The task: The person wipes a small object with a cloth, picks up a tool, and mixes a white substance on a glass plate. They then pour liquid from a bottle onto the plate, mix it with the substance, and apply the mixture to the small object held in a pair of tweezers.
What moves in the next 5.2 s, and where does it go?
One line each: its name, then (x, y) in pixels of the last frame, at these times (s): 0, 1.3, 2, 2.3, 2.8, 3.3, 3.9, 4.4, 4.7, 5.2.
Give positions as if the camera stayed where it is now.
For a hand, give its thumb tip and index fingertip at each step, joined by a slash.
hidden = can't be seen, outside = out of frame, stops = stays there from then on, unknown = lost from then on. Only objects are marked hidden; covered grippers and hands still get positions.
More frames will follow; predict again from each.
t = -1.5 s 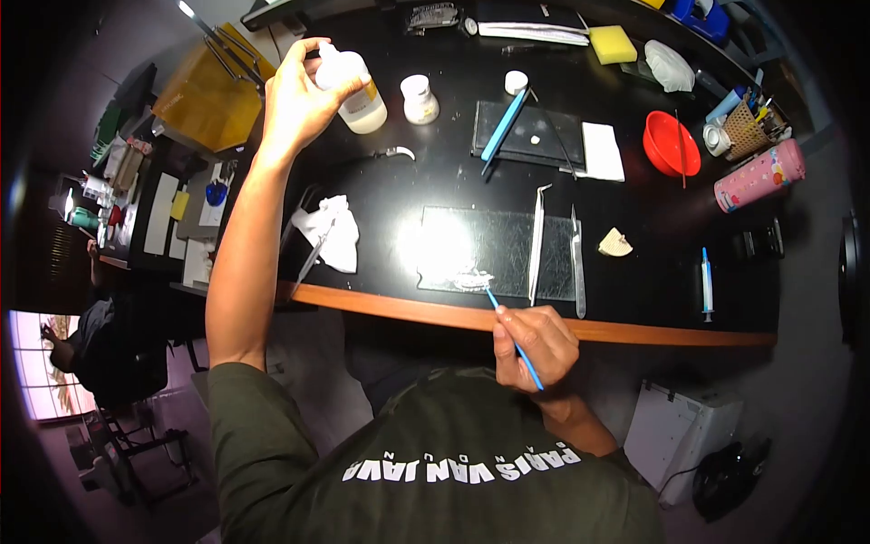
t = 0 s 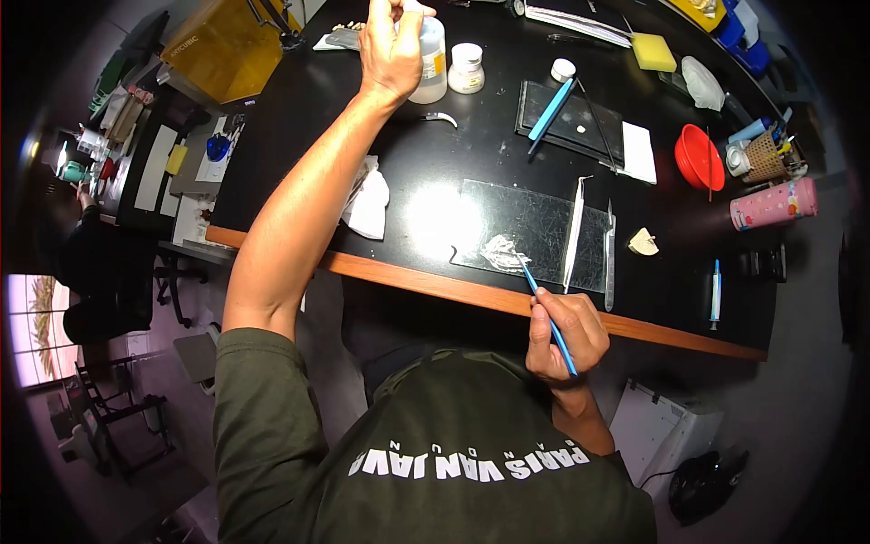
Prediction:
translucent squeeze bottle with orange label: (427, 61) (432, 64) (429, 61) (429, 61) (424, 60) (418, 71) (450, 262) (464, 276) (477, 276) (477, 274)
small white bottle cap: (409, 7) (416, 7) (417, 16) (411, 134) (411, 144) stops
left hand: (423, 6)/(402, 6) (417, 3)/(408, 3) (425, 30)/(407, 29) (410, 141)/(409, 127) (446, 74)/(405, 31) (439, 64)/(395, 6) (430, 297)/(443, 224) (438, 308)/(432, 256) (447, 306)/(436, 258) (450, 300)/(436, 260)

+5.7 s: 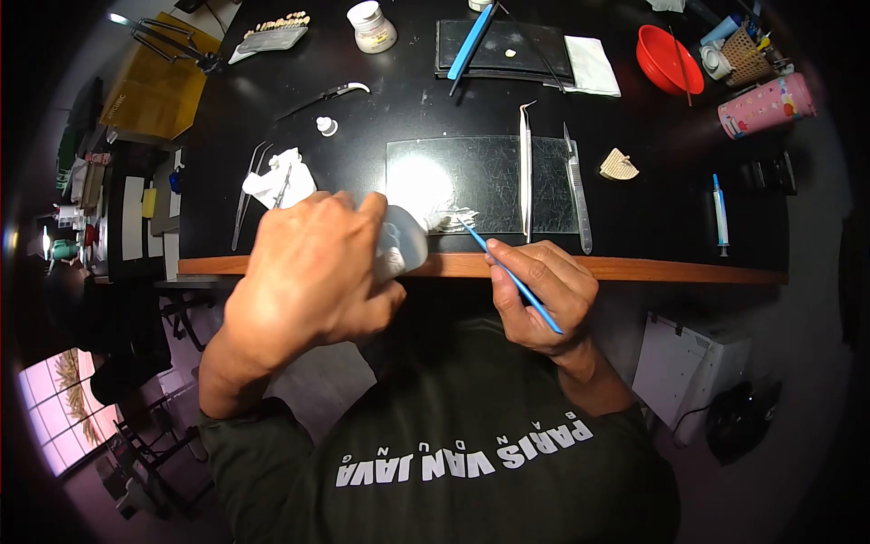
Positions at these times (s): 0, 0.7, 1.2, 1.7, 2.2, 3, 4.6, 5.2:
translucent squeeze bottle with orange label: (401, 242) (219, 96) (281, 33) (302, 36) (291, 61) stops
blue plastic mixing spatula: (513, 276) (502, 282) (510, 268) (499, 268) (497, 269) (476, 240) stops
left hand: (376, 279)/(351, 234) (211, 70)/(207, 44) (296, 24)/(252, 22) (321, 36)/(273, 23) (319, 168)/(300, 132) (392, 223)/(388, 199) stops
right hand: (500, 264)/(494, 242) (487, 268)/(480, 252) (513, 279)/(501, 251) (509, 280)/(499, 254) (508, 284)/(502, 257) (498, 277)/(479, 245) (491, 276)/(473, 246) (496, 265)/(479, 240)

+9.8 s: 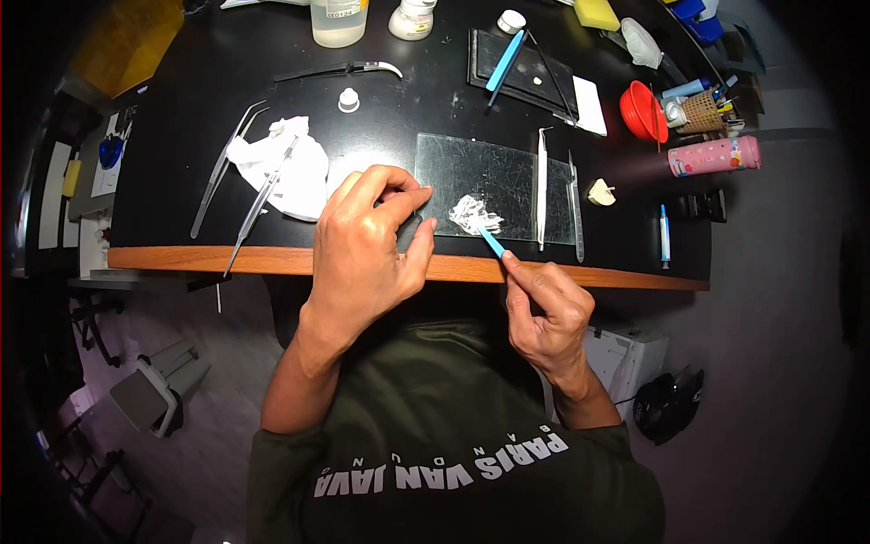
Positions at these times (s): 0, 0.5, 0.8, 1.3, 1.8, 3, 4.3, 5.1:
blue plastic mixing spatula: (496, 246) (498, 250) (501, 244) (512, 241) (512, 240) (348, 221) (372, 217) (636, 204)
right hand: (513, 277)/(505, 252) (515, 278)/(509, 254) (516, 275)/(511, 247) (522, 278)/(516, 249) (525, 278)/(518, 247) (374, 237)/(360, 214) (393, 210)/(374, 219) (643, 216)/(645, 212)

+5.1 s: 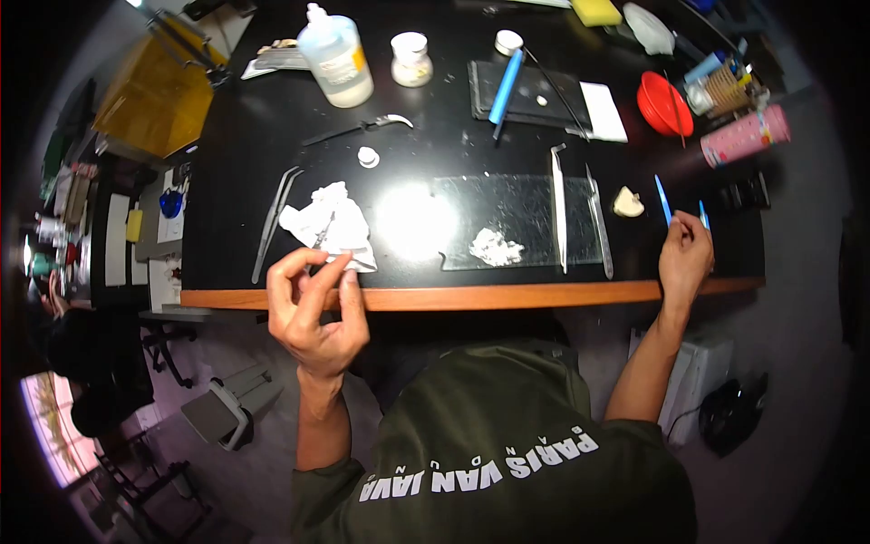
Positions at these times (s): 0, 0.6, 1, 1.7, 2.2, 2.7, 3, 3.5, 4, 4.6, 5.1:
translucent squeeze bottle with orange label: (336, 61) (331, 57) (382, 38) (564, 271) (562, 270) (605, 254) (565, 269) (529, 263) (520, 283) (542, 305) (563, 314)
small white bottle cap: (368, 156) (368, 156) (368, 156) (368, 156) (368, 156) (368, 156) (373, 156) (458, 223) (469, 248) (515, 277) (539, 282)
left hand: (343, 271)/(346, 252) (358, 264)/(324, 238) (357, 265)/(326, 251) (353, 265)/(333, 247) (358, 263)/(337, 247) (348, 249)/(334, 243) (366, 166)/(362, 143) (469, 246)/(463, 213) (489, 262)/(480, 236) (513, 302)/(547, 266) (522, 286)/(576, 198)
right hand: (677, 218)/(680, 213) (316, 84)/(352, 29) (358, 48)/outside (581, 300)/(557, 243) (584, 303)/(553, 240) (582, 296)/(588, 195) (534, 314)/(559, 208) (517, 304)/(529, 210) (528, 314)/(537, 230) (554, 327)/(569, 245) (571, 336)/(594, 252)

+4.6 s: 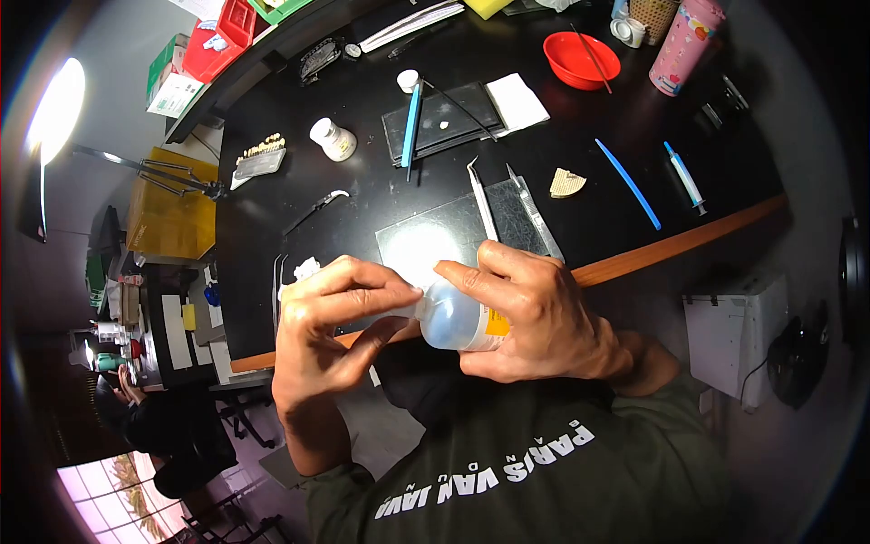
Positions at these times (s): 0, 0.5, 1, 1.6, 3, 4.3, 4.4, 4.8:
translucent squeeze bottle with orange label: (462, 318) (480, 321) (472, 336) (464, 367) (304, 332) (270, 286) (246, 260) (249, 181)
small white bottle cap: (405, 305) (414, 304) (410, 322) (402, 356) (210, 315) (196, 270) (178, 237) (211, 159)
left hand: (406, 326)/(414, 290) (405, 311)/(391, 234) (424, 358)/(387, 280) (431, 383)/(407, 318) (273, 350)/(232, 288) (248, 293)/(213, 258) (227, 262)/(196, 237) (249, 165)/(213, 169)
right hand: (473, 337)/(439, 264) (486, 342)/(459, 263) (478, 366)/(445, 279) (470, 395)/(427, 324) (609, 347)/(586, 358) (605, 340)/(608, 341) (605, 337)/(608, 331) (585, 357)/(575, 342)

